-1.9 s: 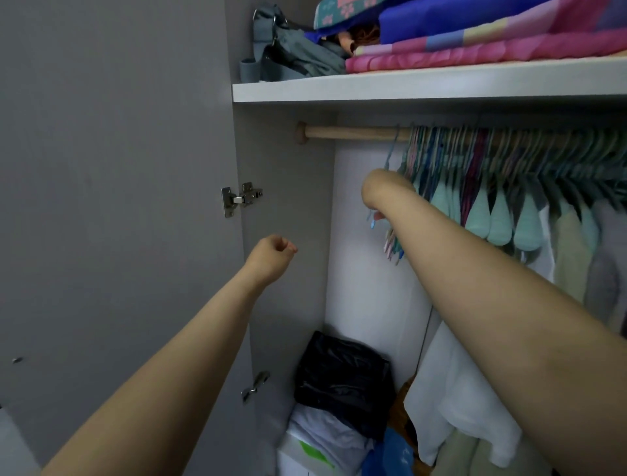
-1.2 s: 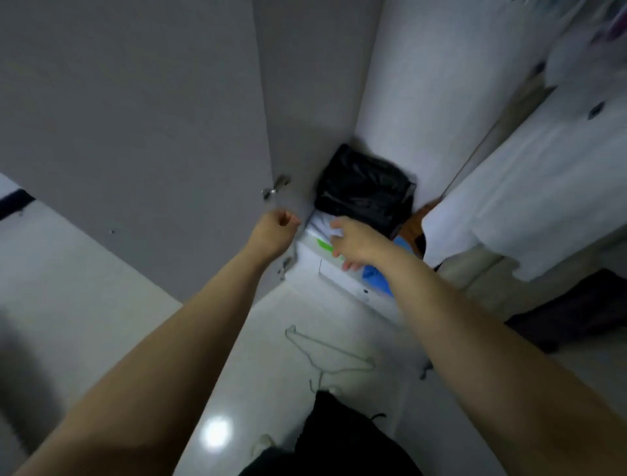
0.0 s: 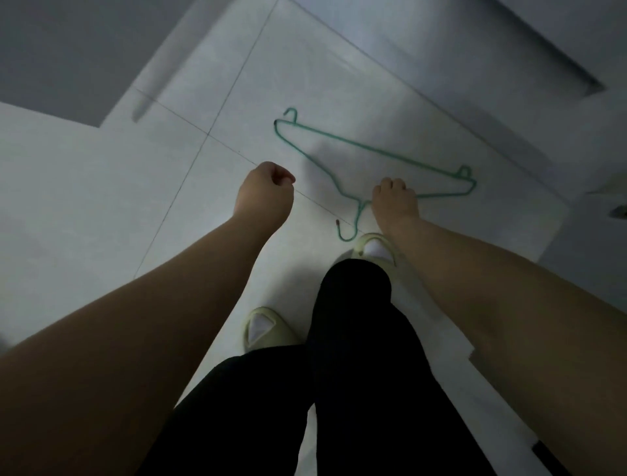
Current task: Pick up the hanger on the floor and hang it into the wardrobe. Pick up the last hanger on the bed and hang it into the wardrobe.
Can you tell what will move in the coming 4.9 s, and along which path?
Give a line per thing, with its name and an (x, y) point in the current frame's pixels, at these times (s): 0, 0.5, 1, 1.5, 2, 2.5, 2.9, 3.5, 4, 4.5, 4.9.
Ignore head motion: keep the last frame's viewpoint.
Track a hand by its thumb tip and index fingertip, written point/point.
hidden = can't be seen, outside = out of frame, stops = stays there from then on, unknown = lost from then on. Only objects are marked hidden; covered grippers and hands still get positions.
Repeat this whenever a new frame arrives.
green wire hanger: (370, 174) (328, 148) (127, 286) hidden hidden hidden hidden hidden hidden hidden hidden
left hand: (283, 178)/(291, 177) (261, 193)/(257, 198) unknown
right hand: (386, 205)/(385, 192) (360, 188)/(349, 172) (493, 441)/(474, 193) unknown

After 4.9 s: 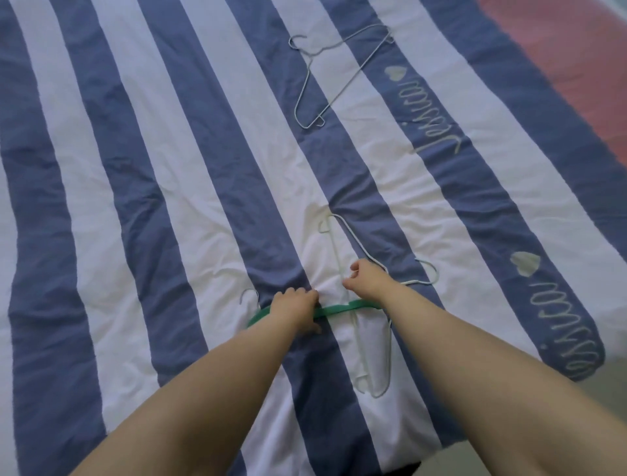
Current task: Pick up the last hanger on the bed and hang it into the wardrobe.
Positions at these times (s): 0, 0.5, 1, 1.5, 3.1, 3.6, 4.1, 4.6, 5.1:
thick green plastic hanger: (269, 313) (269, 221) (294, 184) (305, 180) outside hidden hidden hidden hidden
white wire hanger: (364, 294) (369, 285) (389, 210) (400, 186) hidden hidden hidden hidden hidden
white wire hanger: (333, 74) (333, 74) (333, 74) (323, 97) outside hidden hidden hidden hidden
left hand: (317, 323)/(314, 300) (318, 223)/(315, 215) (310, 153)/(301, 140) (322, 151)/(311, 169) outside unknown
right hand: (339, 284)/(350, 277) (329, 229)/(346, 229) (349, 163)/(346, 148) (352, 170)/(348, 155) unknown

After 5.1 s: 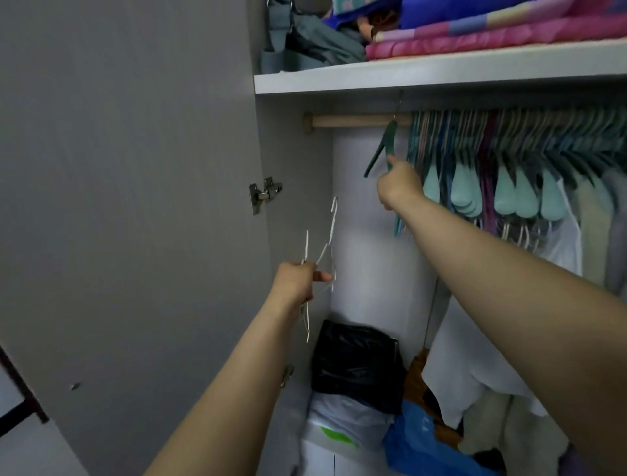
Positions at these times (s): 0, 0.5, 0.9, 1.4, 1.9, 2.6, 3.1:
thick green plastic hanger: (389, 137) (408, 151) (399, 171) stops
white wire hanger: (326, 257) (331, 243) (327, 266) (320, 311) (347, 322) (337, 196) (390, 180)
white wire hanger: (306, 294) (323, 270) (316, 297) (292, 327) (280, 331) (284, 283) (287, 229)
left hand: (310, 264)/(315, 269) (312, 248)/(317, 253) (294, 258)/(306, 271) (253, 288)/(271, 302) (254, 294)/(264, 315) (273, 264)/(286, 265) (281, 243)/(289, 233)
right hand: (391, 180)/(393, 153) (398, 177)/(397, 164) (365, 272)/(378, 244) (364, 311)/(384, 326) (396, 313)/(421, 330) (354, 213)/(352, 201) (377, 182)/(377, 180)

